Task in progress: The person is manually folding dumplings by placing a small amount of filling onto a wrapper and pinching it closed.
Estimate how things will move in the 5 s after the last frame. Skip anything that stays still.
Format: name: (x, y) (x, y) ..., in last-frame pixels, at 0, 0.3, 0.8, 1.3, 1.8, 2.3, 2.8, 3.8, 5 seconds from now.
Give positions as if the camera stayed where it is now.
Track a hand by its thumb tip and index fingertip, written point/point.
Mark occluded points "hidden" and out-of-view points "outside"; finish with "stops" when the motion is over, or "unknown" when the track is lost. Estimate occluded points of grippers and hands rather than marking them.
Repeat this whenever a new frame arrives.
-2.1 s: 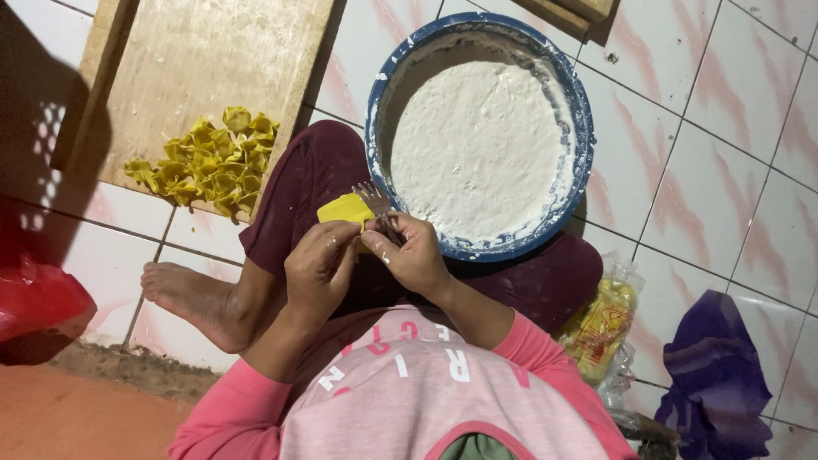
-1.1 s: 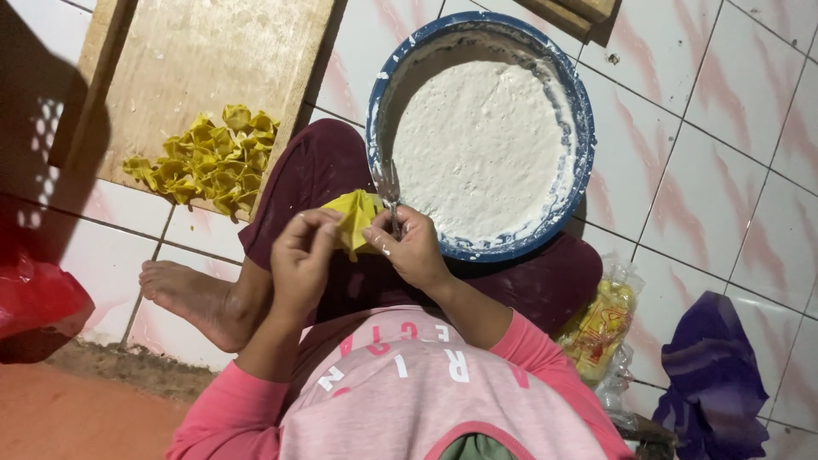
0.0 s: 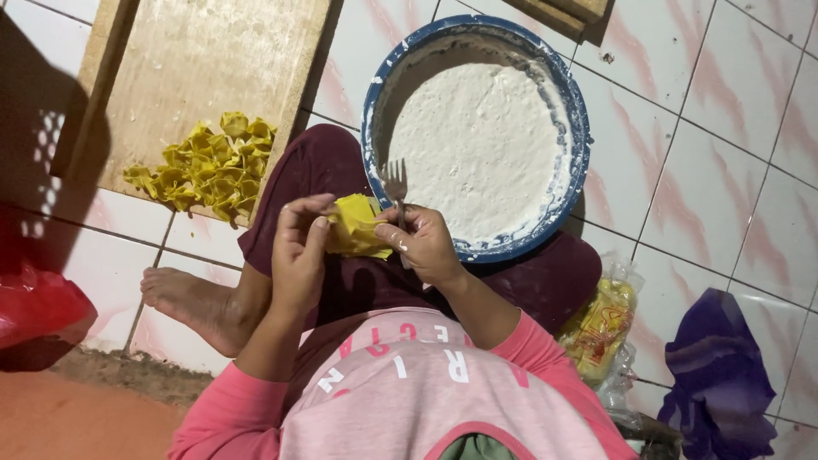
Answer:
metal fork: (399, 204) (396, 208) (403, 204) (401, 206) (394, 210) (390, 209) (431, 203) (538, 204) (505, 237)
yellow dumpling wrapper: (351, 224) (353, 216) (355, 219) (343, 228) (321, 230) (270, 213) (417, 187) (498, 193) (476, 167)
left hand: (324, 220)/(322, 212) (362, 241)/(360, 232) (349, 230)/(350, 227) (311, 218)/(312, 215) (286, 215)/(289, 216) (240, 205)/(241, 201) (404, 211)/(410, 192) (482, 197)/(486, 191) (454, 159)/(469, 165)
right hand: (375, 230)/(377, 224) (372, 232)/(374, 226) (384, 217)/(377, 215) (374, 223)/(378, 217) (371, 228)/(376, 223) (374, 224)/(381, 208) (415, 201)/(418, 207) (520, 198)/(525, 204) (515, 235)/(497, 232)

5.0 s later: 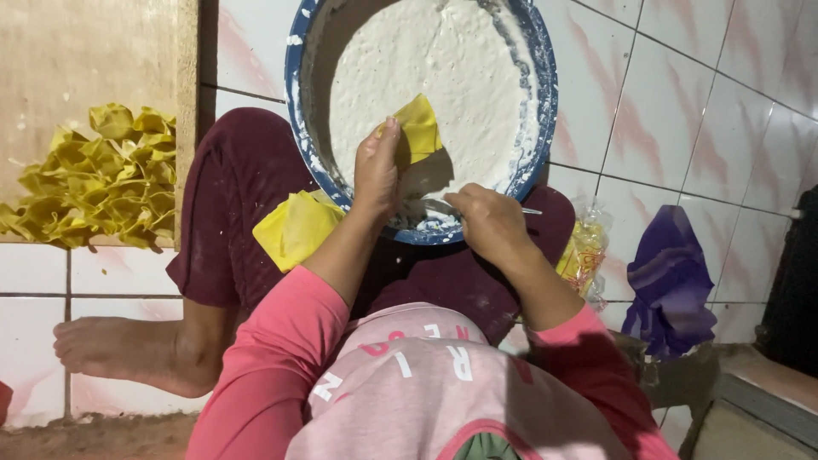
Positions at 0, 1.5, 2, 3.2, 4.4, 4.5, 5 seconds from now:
metal fork: (458, 210) (448, 217) (443, 210) (445, 173) (495, 156) (474, 158) (448, 177)
left hand: (387, 125)/(405, 129) (381, 118)/(395, 142) (376, 115)/(394, 134) (375, 120)/(394, 126) (386, 116)/(402, 126) (383, 115)/(402, 124) (373, 118)/(394, 119)
right hand: (469, 207)/(449, 204) (451, 217)/(445, 215) (447, 214)/(443, 208) (446, 176)/(442, 168) (498, 165)/(493, 152) (484, 168)/(475, 156) (457, 183)/(444, 173)

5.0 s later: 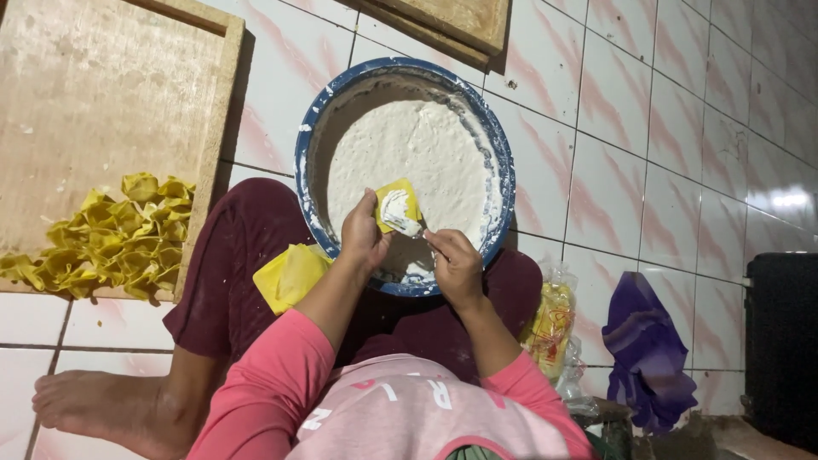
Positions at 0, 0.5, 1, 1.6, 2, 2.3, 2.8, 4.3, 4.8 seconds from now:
metal fork: (427, 235) (434, 231) (432, 234) (446, 228) (441, 223) (430, 219) (431, 226) (439, 214) (454, 211)
yellow dumpling wrapper: (396, 206) (397, 203) (398, 199) (393, 195) (413, 211) (419, 232) (412, 237) (426, 223) (424, 217)
left hand: (364, 193)/(381, 194) (364, 191)/(383, 196) (368, 191)/(385, 191) (361, 186)/(380, 185) (383, 183)/(416, 190) (399, 193)/(430, 208) (400, 198)/(426, 206) (421, 222)/(418, 219) (419, 216)/(418, 214)
right hand: (435, 240)/(424, 232) (441, 235)/(433, 225) (436, 241)/(431, 229) (453, 240)/(448, 229) (437, 222)/(436, 217) (433, 217)/(426, 212) (440, 227)/(426, 220) (426, 220)/(431, 215) (448, 223)/(444, 221)

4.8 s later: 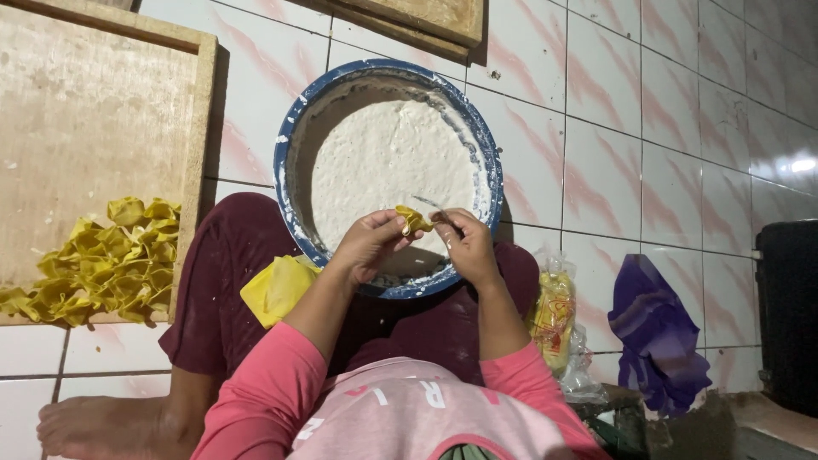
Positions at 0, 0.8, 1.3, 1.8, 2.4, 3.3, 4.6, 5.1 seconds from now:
metal fork: (441, 212) (435, 210) (428, 212) (435, 213) (429, 215) (439, 208) (415, 235) (414, 237)
yellow dumpling wrapper: (412, 221) (416, 219) (416, 222) (401, 213) (403, 212) (375, 210) (26, 251) (18, 261)
left hand: (406, 220)/(406, 218) (406, 226)/(409, 213) (414, 227)/(416, 212) (395, 216)/(392, 204) (400, 221)/(395, 204) (384, 218)/(377, 195) (24, 253)/(15, 249) (29, 269)/outside
right hand: (436, 225)/(432, 223) (411, 231)/(420, 217) (417, 228)/(417, 225) (419, 228)/(419, 220) (407, 226)/(415, 220) (427, 216)/(429, 211) (419, 241)/(417, 238) (418, 241)/(415, 237)

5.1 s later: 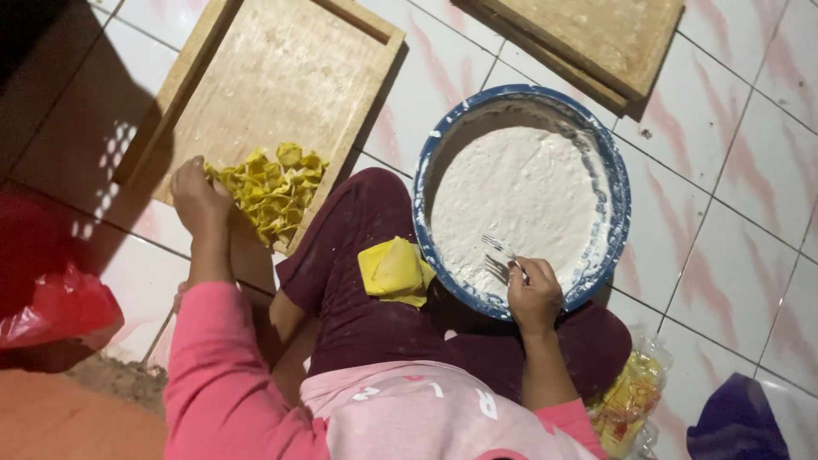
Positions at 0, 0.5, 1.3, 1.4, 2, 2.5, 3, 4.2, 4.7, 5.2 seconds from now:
metal fork: (515, 261) (509, 258) (506, 260) (509, 260) (487, 264) (492, 277) (487, 290) (533, 257) (529, 288) (499, 290)
yellow dumpling wrapper: (394, 268) (394, 268) (405, 259) (404, 259) (403, 245) (398, 229) (394, 223) (508, 224) (501, 199) (501, 198)
left hand: (214, 181)/(203, 160) (402, 295)/(405, 274) (410, 280)/(410, 274) (414, 285)/(410, 283) (370, 232)/(390, 226) (365, 227)/(381, 223) (362, 212)/(386, 204) (487, 201)/(497, 211) (481, 181)/(493, 194) (482, 185)/(491, 201)
right hand: (517, 266)/(516, 261) (512, 264)/(512, 258) (509, 267)/(511, 258) (510, 266)/(513, 255) (497, 269)/(485, 261) (506, 285)/(493, 276) (495, 293)/(485, 288) (538, 266)/(538, 257) (529, 292)/(528, 286) (511, 298)/(504, 291)

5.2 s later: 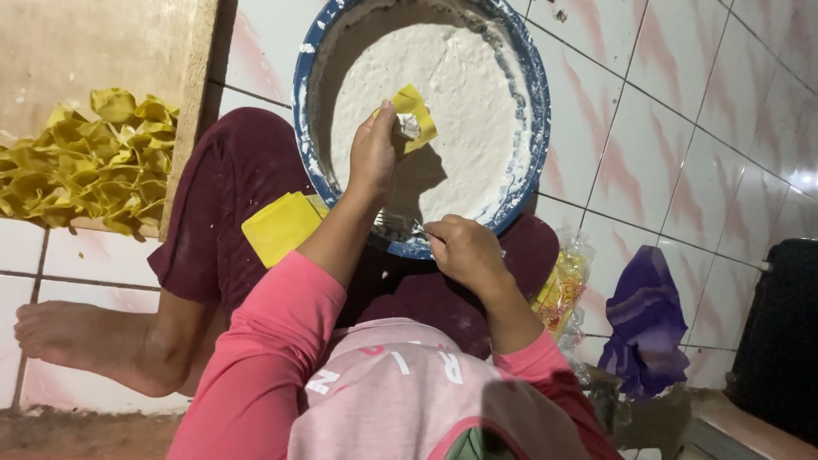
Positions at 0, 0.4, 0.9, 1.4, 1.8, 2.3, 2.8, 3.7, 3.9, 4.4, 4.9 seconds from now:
metal fork: (421, 230) (432, 240) (472, 237) (430, 235) (410, 233) (387, 221) (450, 197) (461, 185) (483, 192) (485, 189) (477, 199)
yellow dumpling wrapper: (409, 120) (409, 121) (412, 120) (413, 120) (415, 123) (410, 124) (408, 118) (427, 140) (423, 133) (450, 164) (443, 193)
left hand: (382, 105)/(397, 126) (385, 106)/(395, 132) (386, 102)/(397, 129) (386, 105)/(405, 121) (384, 113)/(401, 121) (379, 117)/(398, 123) (377, 103)/(399, 106) (397, 116)/(413, 125) (392, 109)/(410, 119) (434, 126)/(448, 156) (452, 142)/(457, 175)
right hand: (434, 237)/(426, 230) (438, 246)/(430, 240) (486, 239)/(480, 235) (436, 235)/(430, 233) (414, 236)/(409, 234) (387, 220)/(391, 224) (453, 206)/(449, 200) (471, 199)/(466, 184) (483, 205)/(482, 194) (463, 181)/(468, 175) (450, 201)/(460, 171)

